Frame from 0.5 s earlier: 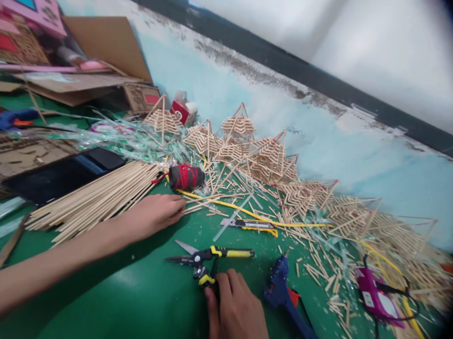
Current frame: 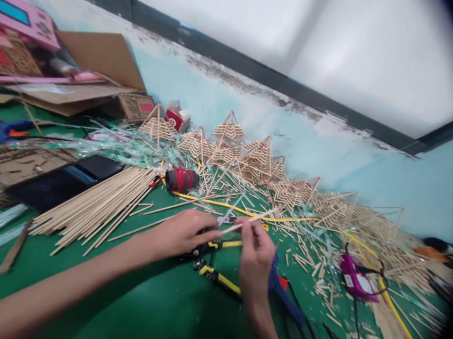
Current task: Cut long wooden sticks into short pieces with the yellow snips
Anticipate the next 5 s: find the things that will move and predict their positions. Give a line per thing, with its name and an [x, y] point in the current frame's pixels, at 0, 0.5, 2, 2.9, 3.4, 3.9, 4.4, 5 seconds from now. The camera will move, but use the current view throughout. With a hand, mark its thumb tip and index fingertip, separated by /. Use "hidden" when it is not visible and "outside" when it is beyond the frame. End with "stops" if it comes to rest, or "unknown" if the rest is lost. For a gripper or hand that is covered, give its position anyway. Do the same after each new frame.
long wooden stick: [232, 228] [234, 201] [229, 203] [207, 208] [213, 207] [221, 207] stops
left hand: [218, 230]/[211, 235] [197, 202]/[203, 204] [220, 189]/[217, 193] [200, 208]/[195, 210] [201, 207]/[196, 212] [203, 208]/[196, 212] [204, 207]/[197, 209] [207, 204]/[200, 209]
right hand: [245, 218]/[235, 227] [268, 199]/[266, 204] [240, 210]/[240, 216] [220, 207]/[217, 210] [233, 208]/[226, 209] [245, 208]/[245, 208] [246, 205]/[245, 198] [247, 203]/[246, 201]

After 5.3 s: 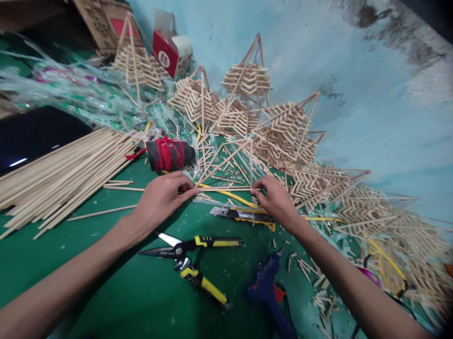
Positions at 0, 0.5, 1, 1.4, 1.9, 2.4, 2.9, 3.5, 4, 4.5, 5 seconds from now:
long wooden stick: [222, 189] [222, 189] [220, 189] [220, 189] [220, 189] [220, 189] [220, 189] [220, 190] [219, 189] [225, 212] [230, 238]
left hand: [200, 189]/[193, 193] [200, 189]/[194, 195] [200, 189]/[194, 195] [200, 189]/[193, 195] [199, 189]/[194, 194] [199, 189]/[193, 195] [199, 189]/[193, 195] [199, 189]/[193, 195] [196, 187]/[190, 190] [201, 219]/[201, 217] [228, 236]/[218, 243]
right hand: [252, 190]/[254, 190] [254, 187]/[254, 187] [248, 188]/[249, 191] [247, 188]/[248, 192] [246, 190]/[246, 192] [248, 190]/[247, 189] [246, 189]/[245, 190] [245, 189]/[245, 191] [248, 195]/[247, 197] [261, 219]/[259, 223] [248, 248]/[246, 256]

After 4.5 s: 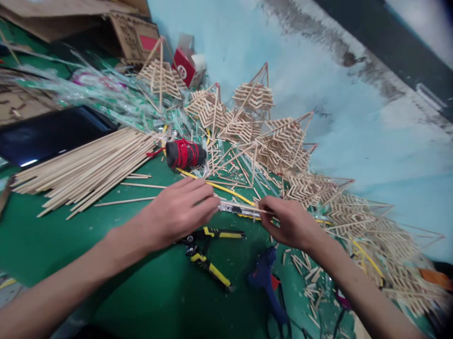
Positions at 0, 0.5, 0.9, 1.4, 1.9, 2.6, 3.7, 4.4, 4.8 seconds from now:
yellow and black snips: [194, 243] [194, 243] [194, 243] [195, 239] [225, 219] [235, 242] [238, 230] [235, 228] [234, 231]
long wooden stick: [234, 204] [240, 222] [233, 223] [170, 166] [152, 118] [226, 223] [218, 211] stops
left hand: [217, 206]/[216, 206] [239, 221]/[228, 228] [230, 223]/[218, 229] [166, 171]/[166, 180] [142, 127]/[144, 150] [224, 228]/[199, 246] [233, 210]/[210, 228] [228, 210]/[208, 227] [228, 211]/[207, 228]
right hand: [263, 213]/[261, 216] [256, 229]/[254, 235] [243, 229]/[241, 235] [196, 272]/[208, 259] [216, 247]/[226, 263] [218, 256]/[217, 249] [221, 242]/[223, 219] [219, 242]/[223, 220] [214, 243]/[216, 228]

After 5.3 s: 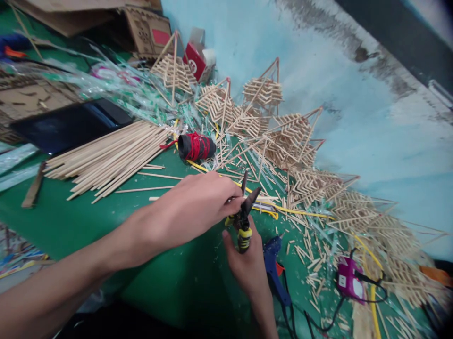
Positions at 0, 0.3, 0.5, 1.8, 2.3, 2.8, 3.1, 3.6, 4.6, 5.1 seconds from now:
yellow and black snips: [243, 218] [243, 216] [243, 210] hidden hidden [275, 191] [254, 215] [255, 216] [264, 228] [244, 234]
long wooden stick: [230, 198] [232, 197] [238, 192] hidden hidden hidden hidden hidden hidden hidden
long wooden stick: [150, 189] [150, 189] [150, 189] [150, 189] [150, 189] [150, 189] [150, 189] [159, 197] [212, 162] [215, 177]
left hand: [239, 200]/[221, 214] [239, 198]/[225, 214] [237, 193]/[228, 207] [330, 184]/[329, 174] [323, 183]/[322, 175] [323, 150]/[320, 140] [235, 127]/[231, 135] [177, 191]/[181, 188] [219, 177]/[214, 187] [224, 189]/[221, 195]

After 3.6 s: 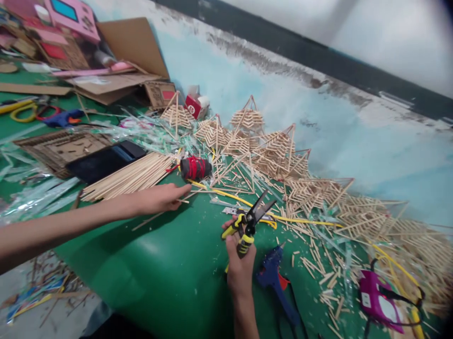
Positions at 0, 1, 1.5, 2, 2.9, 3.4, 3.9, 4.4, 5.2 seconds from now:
yellow and black snips: [248, 222] [257, 233] [240, 241] [242, 241] [232, 247] [236, 243] [239, 239] [247, 232] [239, 222]
long wooden stick: [164, 211] [198, 174] [202, 186] [205, 188] [204, 197] [203, 199] [208, 199] [209, 202] [211, 207]
left hand: [180, 206]/[184, 203] [206, 186]/[206, 196] [213, 196]/[214, 204] [213, 198]/[217, 204] [209, 206]/[211, 216] [208, 208]/[213, 214] [207, 211]/[216, 213] [208, 211]/[218, 209] [208, 217]/[220, 202]
right hand: [229, 233]/[228, 226] [236, 237]/[235, 240] [219, 242]/[222, 239] [219, 244]/[223, 227] [214, 247]/[222, 225] unknown

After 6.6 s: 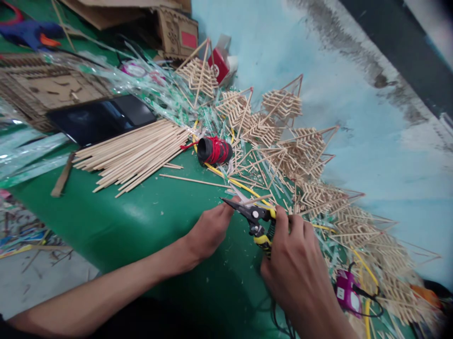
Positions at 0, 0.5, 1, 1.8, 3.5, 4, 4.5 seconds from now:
yellow and black snips: [256, 216] [256, 216] [258, 214] [246, 209] [277, 198] stops
long wooden stick: [241, 204] [241, 204] [241, 205] [229, 192] hidden hidden hidden
left hand: [225, 213]/[244, 196] [226, 212]/[244, 197] [227, 213]/[244, 204] [186, 209]/[224, 188] unknown
right hand: [277, 246]/[274, 210] [278, 248]/[278, 208] [278, 243]/[277, 221] [245, 233]/[241, 224] [271, 183]/[262, 178] unknown

